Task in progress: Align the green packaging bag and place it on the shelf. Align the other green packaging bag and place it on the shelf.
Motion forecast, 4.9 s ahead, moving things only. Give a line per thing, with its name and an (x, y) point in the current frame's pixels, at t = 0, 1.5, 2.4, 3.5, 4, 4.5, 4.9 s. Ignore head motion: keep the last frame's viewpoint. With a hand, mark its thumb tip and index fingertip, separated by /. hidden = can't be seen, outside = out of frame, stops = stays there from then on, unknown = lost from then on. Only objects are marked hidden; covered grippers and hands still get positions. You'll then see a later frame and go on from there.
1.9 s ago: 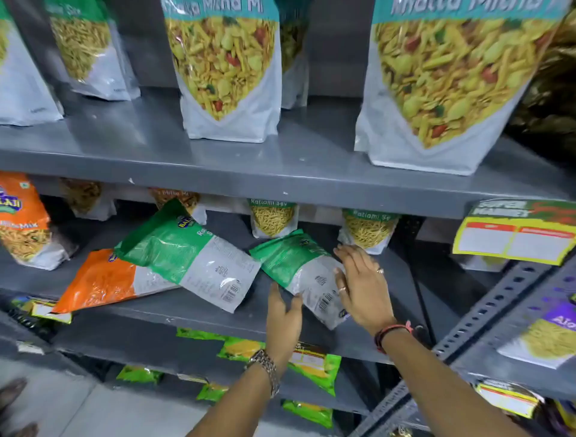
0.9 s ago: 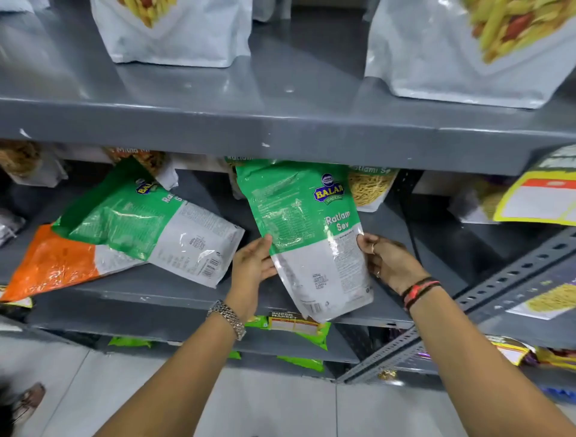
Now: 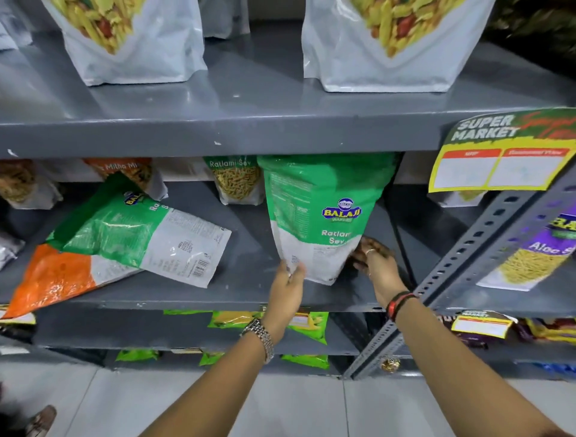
green Balaji snack bag: (322, 219) (320, 216) (348, 230) stops
green Balaji snack bag: (141, 230) (141, 230) (140, 235) (188, 223) (219, 226) (215, 225) (206, 219)
left hand: (305, 263)/(296, 263) (278, 224)/(294, 222) (168, 252)/(177, 255) (193, 261)/(174, 242) (207, 227)/(218, 225) (201, 282)/(201, 260) (182, 241)/(189, 236)
right hand: (362, 245)/(353, 239) (366, 248)/(347, 238) (189, 208)/(193, 227) (244, 227)/(233, 231) (228, 261)/(211, 269) (256, 226)/(262, 225) (242, 240)/(244, 226)

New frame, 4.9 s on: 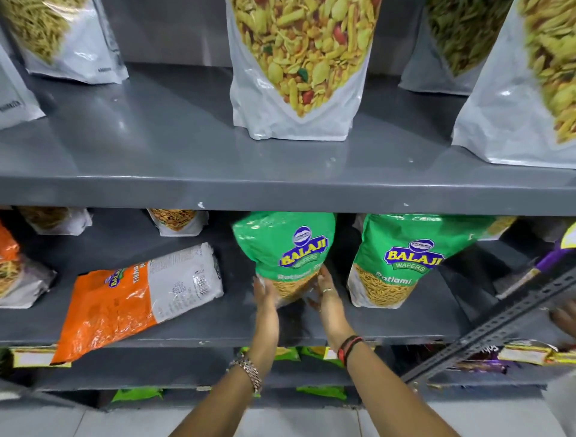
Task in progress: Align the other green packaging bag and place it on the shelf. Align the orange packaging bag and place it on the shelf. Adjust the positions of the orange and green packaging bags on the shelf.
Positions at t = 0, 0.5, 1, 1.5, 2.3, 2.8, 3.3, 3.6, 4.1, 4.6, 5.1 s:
orange Balaji snack bag: (138, 299) (138, 299) (141, 298) (126, 281) (119, 250) (142, 258) (133, 258) (120, 251) (129, 246) stops
orange Balaji snack bag: (16, 270) (16, 270) (16, 270) (16, 270) (16, 270) (16, 270) (16, 270) (16, 270) (16, 270) (16, 270) outside
left hand: (271, 278)/(260, 270) (228, 302)/(228, 298) (149, 317)/(172, 318) (103, 310)/(108, 308) (81, 280)/(99, 278) (135, 249)/(144, 261) (107, 303)/(109, 286) (69, 271)/(103, 261) (52, 286)/(70, 288) outside outside
right hand: (318, 275)/(315, 260) (295, 304)/(288, 301) (166, 255)/(166, 250) (154, 252)/(154, 263) (164, 243)/(149, 252) (154, 276)/(126, 299) (179, 233)/(173, 241) (167, 261)/(158, 255) (143, 296)/(141, 298) outside/(40, 267) outside/(32, 264)

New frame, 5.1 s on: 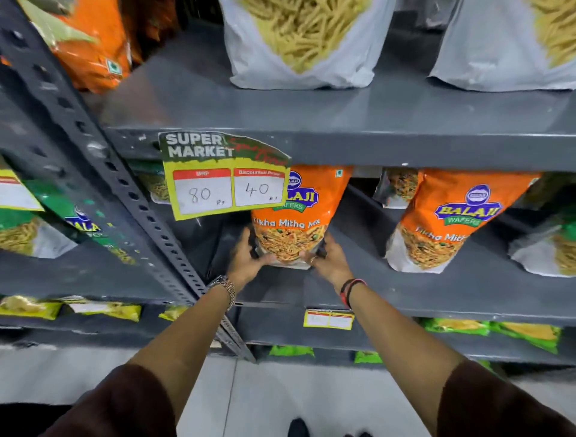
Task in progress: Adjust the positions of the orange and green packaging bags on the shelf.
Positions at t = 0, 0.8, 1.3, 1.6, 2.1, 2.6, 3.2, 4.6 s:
green Balaji snack bag: (551, 241) (551, 241) (551, 241) (551, 241) (551, 241) (572, 222) outside outside
orange Balaji snack bag: (295, 216) (266, 216) (266, 216) (266, 216) (266, 216) (266, 216) (266, 216) hidden
left hand: (276, 256)/(255, 226) (385, 276)/(377, 246) (413, 280)/(401, 238) (416, 277)/(405, 236) (455, 296)/(470, 285) (561, 261)/(534, 240) outside/(574, 239) outside
right hand: (299, 252)/(311, 234) (451, 267)/(471, 247) (450, 273)/(459, 239) (452, 274)/(461, 238) outside outside outside outside

